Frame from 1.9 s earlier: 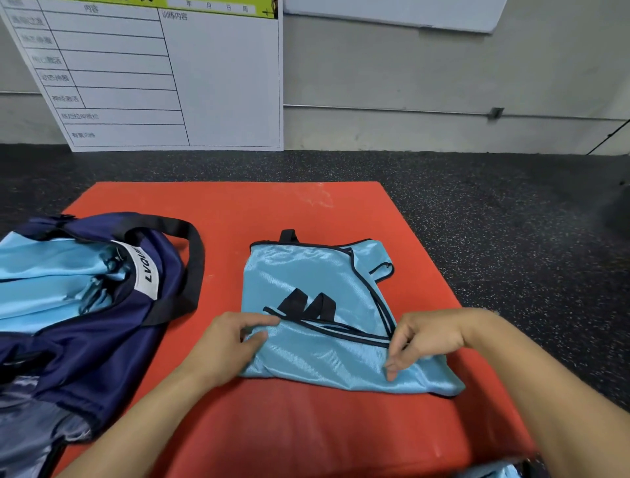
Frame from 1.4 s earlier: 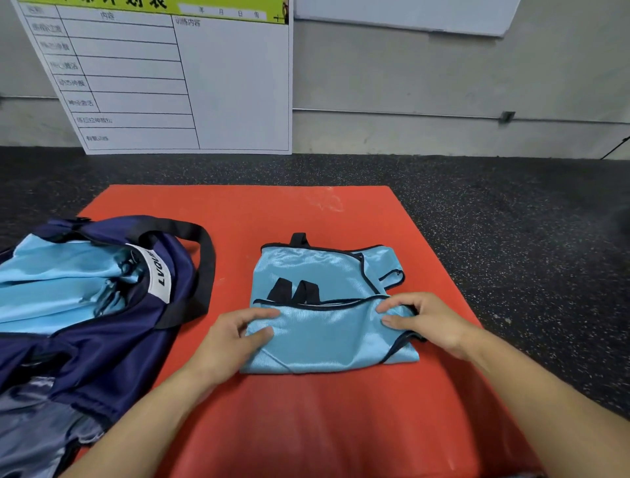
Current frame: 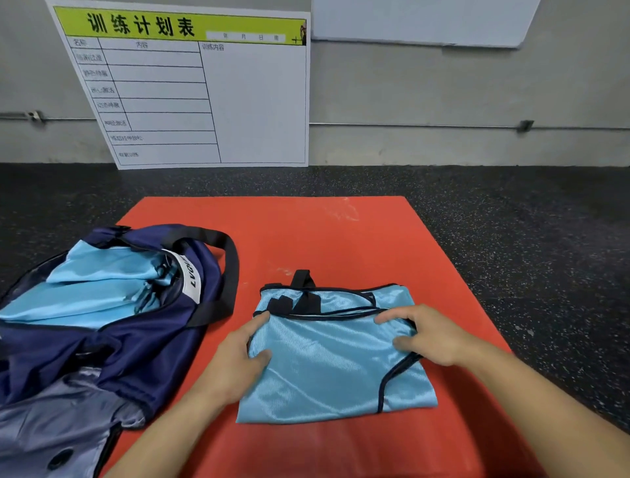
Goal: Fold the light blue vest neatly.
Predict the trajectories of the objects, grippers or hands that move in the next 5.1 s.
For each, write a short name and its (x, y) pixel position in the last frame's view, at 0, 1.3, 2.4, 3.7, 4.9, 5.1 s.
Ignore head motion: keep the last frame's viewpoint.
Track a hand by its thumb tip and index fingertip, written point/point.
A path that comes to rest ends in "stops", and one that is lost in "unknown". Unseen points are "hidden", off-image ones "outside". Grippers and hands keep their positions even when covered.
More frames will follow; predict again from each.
light blue vest with black trim: (335, 353) (331, 340) (330, 341) (349, 313) stops
left hand: (268, 351)/(269, 311) (285, 323)/(286, 300) (279, 336)/(267, 307) (263, 330)/(263, 300) (345, 412)/(350, 363) (360, 403)/(368, 358)
right hand: (397, 344)/(376, 323) (363, 297)/(355, 277) (379, 306)/(388, 283) (343, 289)/(349, 271) (438, 379)/(417, 344) (435, 367)/(415, 320)

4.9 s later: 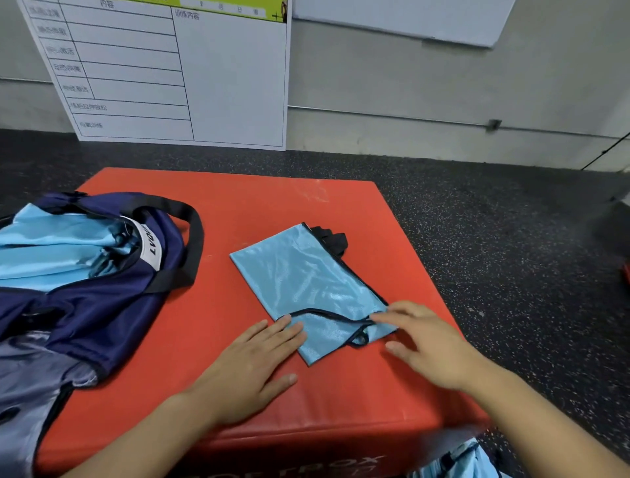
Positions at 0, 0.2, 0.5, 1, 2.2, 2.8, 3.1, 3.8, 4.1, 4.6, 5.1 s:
light blue vest with black trim: (310, 291) (309, 289) (307, 286) (292, 306) (278, 306) (276, 309) (277, 303) (280, 312) (281, 333) (280, 323) (286, 323)
left hand: (298, 373)/(307, 329) (312, 364)/(324, 325) (318, 347)/(331, 330) (260, 365)/(277, 347) (233, 332)/(242, 315) (236, 323)/(245, 309) (231, 352)/(240, 363) (230, 337)/(244, 334) (229, 349)/(244, 346) (223, 319)/(245, 307) (269, 329)/(273, 295)
right hand: (386, 344)/(370, 314) (386, 335)/(371, 293) (380, 337)/(364, 326) (331, 373)/(318, 369) (293, 293)/(300, 291) (321, 308)/(300, 324) (314, 316)/(298, 305) (311, 328)/(297, 309) (314, 343)/(297, 324) (311, 304)/(300, 283) (310, 287)/(316, 285)

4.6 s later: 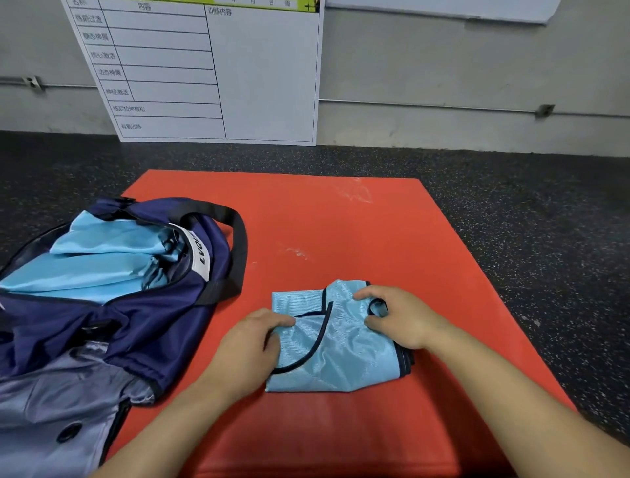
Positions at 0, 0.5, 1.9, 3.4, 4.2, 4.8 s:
light blue vest with black trim: (333, 339) (340, 341) (336, 335) (352, 315) (345, 317) (370, 314)
left hand: (274, 334)/(295, 322) (325, 350)/(325, 309) (278, 328)/(276, 298) (306, 312)/(312, 287) (291, 329)/(298, 298) (326, 352)/(301, 356)
right hand: (365, 319)/(352, 295) (365, 301)/(370, 298) (289, 326)/(299, 289) (396, 314)/(397, 283) (389, 372)/(358, 353) (419, 331)/(414, 327)

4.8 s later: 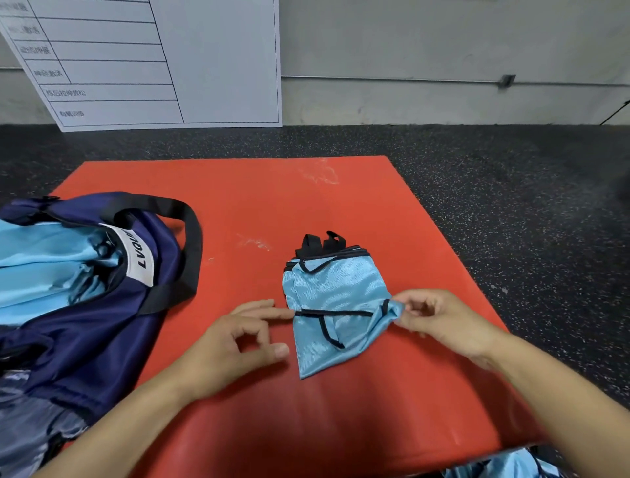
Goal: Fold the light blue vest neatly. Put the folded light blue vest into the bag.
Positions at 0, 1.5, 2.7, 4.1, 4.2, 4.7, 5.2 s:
light blue vest with black trim: (337, 306) (330, 321) (301, 305) (41, 245) (45, 248) (43, 260) (8, 254)
left hand: (288, 355)/(262, 361) (308, 327)/(317, 312) (255, 323)/(272, 289) (29, 244)/(33, 218) (28, 245)/(39, 226) (26, 249)/(15, 230) outside
right hand: (389, 318)/(384, 315) (364, 315)/(346, 292) (345, 312)/(332, 283) (63, 243)/(69, 220) (60, 247)/(71, 226) (74, 247)/(86, 226) (1, 217)/(46, 170)

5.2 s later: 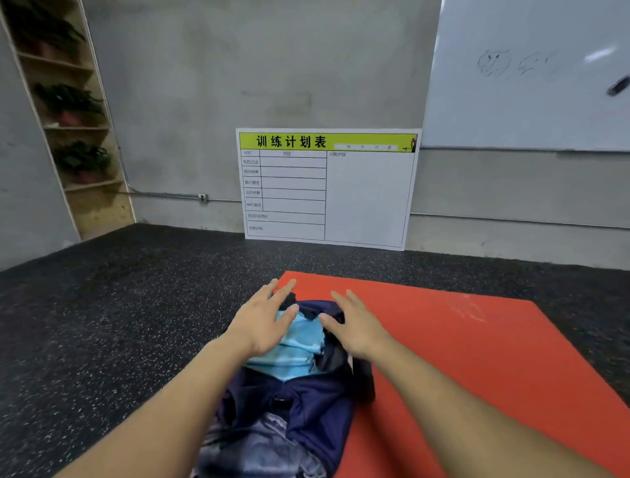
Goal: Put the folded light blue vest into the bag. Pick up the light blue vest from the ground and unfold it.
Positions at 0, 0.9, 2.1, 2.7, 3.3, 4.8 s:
left hand: (295, 305)/(291, 278) outside outside unknown
right hand: (319, 317)/(333, 291) outside unknown

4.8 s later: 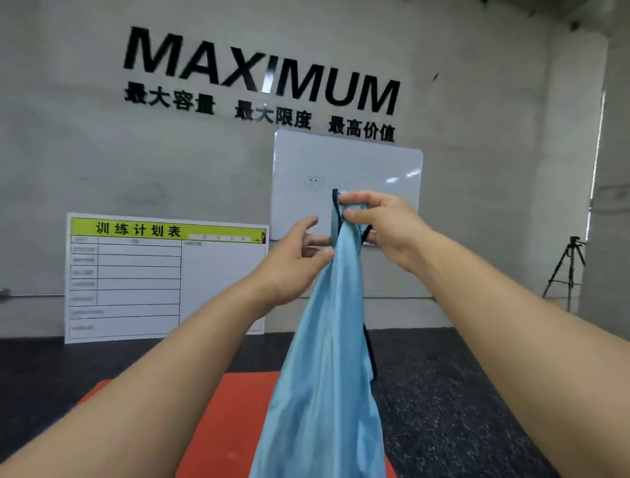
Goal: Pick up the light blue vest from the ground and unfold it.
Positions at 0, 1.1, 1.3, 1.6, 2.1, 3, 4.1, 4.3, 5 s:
light blue vest with black trim: (327, 370) (237, 390) (247, 385) (264, 380) (293, 402) (251, 415) (251, 427) (233, 428) (214, 429)
left hand: (331, 248)/(319, 217) (253, 238)/(256, 229) (233, 260)/(249, 241) (190, 298)/(209, 285) (267, 253)/(268, 255) (258, 259)/(263, 255) (246, 268)/(252, 246) (236, 274)/(250, 250) (203, 271)/(213, 248)
right hand: (344, 217)/(338, 203) (263, 230)/(253, 269) (281, 218)/(284, 224) (336, 206)/(342, 212) (296, 248)/(285, 235) (267, 282)/(266, 279) (280, 352)/(274, 346) (280, 364)/(266, 355) (287, 457)/(281, 441)

